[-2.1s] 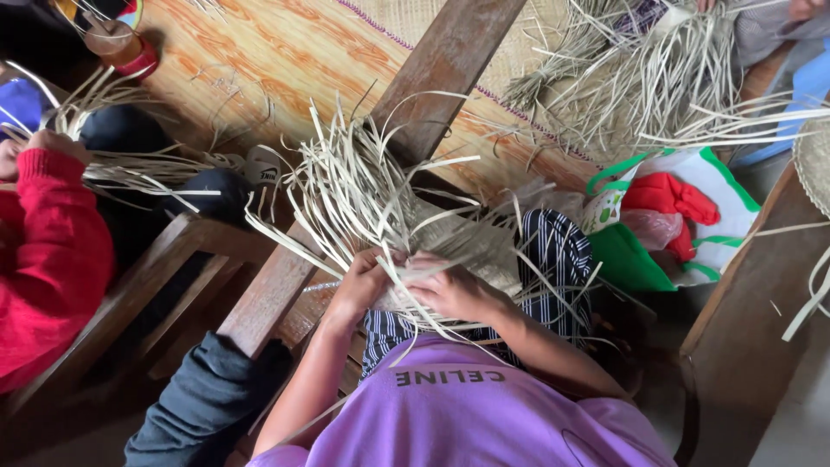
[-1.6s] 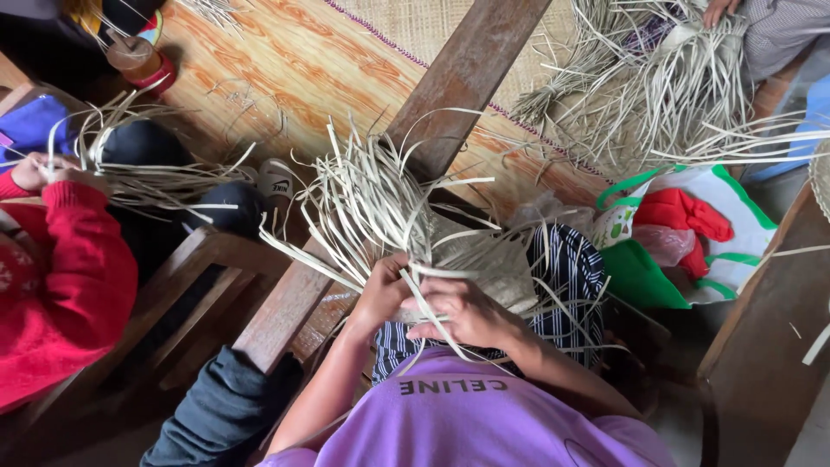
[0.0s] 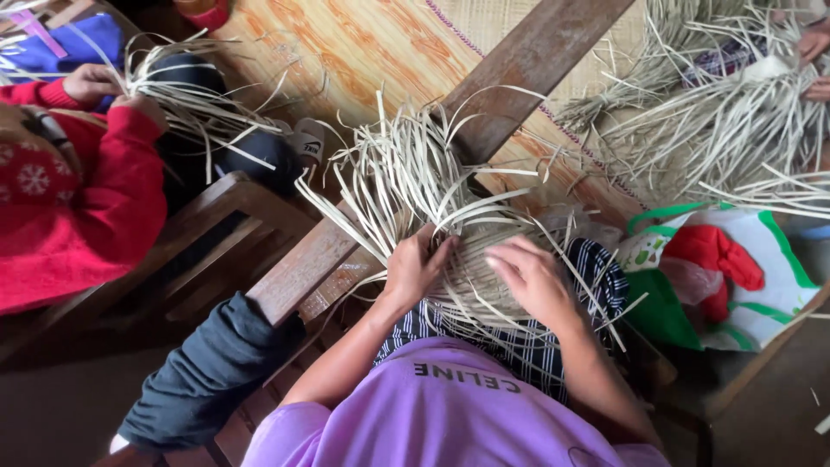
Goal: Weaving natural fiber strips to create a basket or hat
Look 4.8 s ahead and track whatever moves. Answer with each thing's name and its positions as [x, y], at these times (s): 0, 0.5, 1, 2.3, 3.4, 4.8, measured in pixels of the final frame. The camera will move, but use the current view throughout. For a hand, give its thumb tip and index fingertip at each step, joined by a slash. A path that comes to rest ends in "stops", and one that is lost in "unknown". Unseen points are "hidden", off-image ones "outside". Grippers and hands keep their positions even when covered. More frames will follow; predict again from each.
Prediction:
partly woven straw basket: [467, 246] [476, 244] [492, 216] [490, 227] [461, 256] [493, 236]
left hand: [462, 244]/[443, 255] [472, 252]/[459, 264] [535, 230]/[510, 226] [481, 267]/[455, 254] [145, 300]/[116, 298] [448, 237]/[442, 235]
right hand: [495, 262]/[489, 253] [467, 234]/[473, 240] [531, 228]/[534, 226] [491, 270]/[486, 268] [529, 234]/[533, 217] [481, 292]/[520, 230]

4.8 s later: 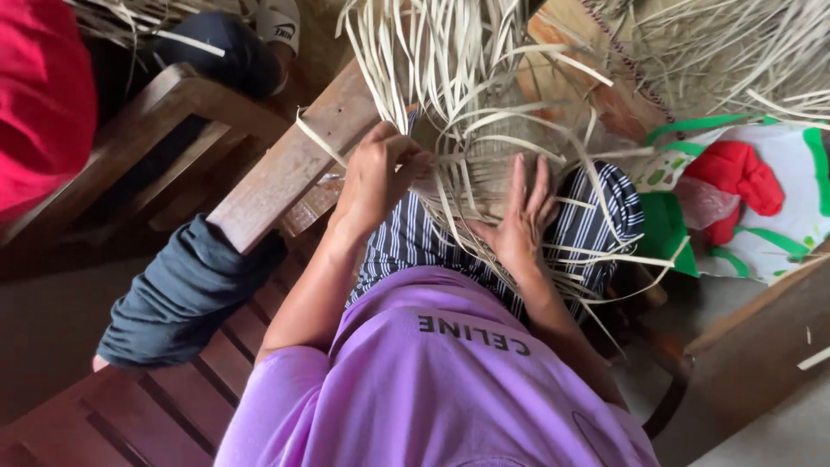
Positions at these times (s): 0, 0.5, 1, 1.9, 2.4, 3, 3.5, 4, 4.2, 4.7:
partly woven straw basket: [486, 162] [474, 163] [460, 172] [422, 167] [428, 166] [448, 179] [443, 167] [467, 158] [490, 155] [501, 156]
left hand: [433, 161]/[425, 159] [413, 173]/[412, 178] [413, 194]/[414, 207] [405, 219]/[408, 215] [405, 213]/[406, 208] [388, 200]/[387, 216] [392, 199]/[389, 210] [426, 185]/[424, 191] [447, 165]/[449, 161] [448, 180]/[438, 170]
right hand: [470, 222]/[521, 154] [475, 247]/[527, 167] [404, 241]/[417, 226] [410, 211]/[405, 208] [413, 206]/[407, 205] [536, 138]/[537, 137] [484, 157]/[507, 142] [528, 170]/[553, 149] [545, 171]/[589, 149] [517, 216]/[541, 180]

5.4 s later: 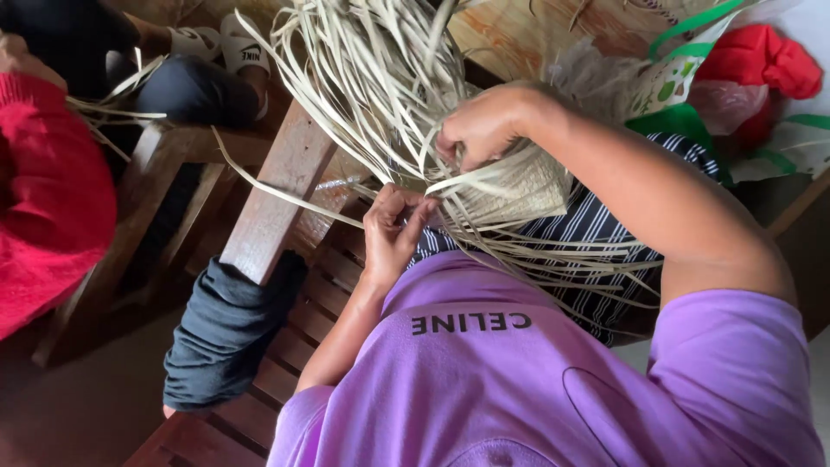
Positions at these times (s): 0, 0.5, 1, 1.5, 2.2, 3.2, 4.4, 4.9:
partly woven straw basket: [490, 162] [493, 178] [500, 177] [504, 173] [490, 163] [482, 158] [492, 161] [493, 160]
left hand: [433, 204]/[431, 204] [447, 204]/[444, 205] [458, 193]/[458, 196] [436, 182]/[427, 196] [417, 190]/[420, 200] [423, 201]/[423, 200] [430, 199]/[432, 207] [431, 206]/[431, 212]
right hand: [471, 170]/[463, 172] [495, 167]/[493, 165] [501, 198]/[489, 182] [490, 157]/[473, 138] [506, 129]/[514, 134] [439, 185]/[442, 190] [443, 229]/[440, 224] [454, 217]/[444, 216]

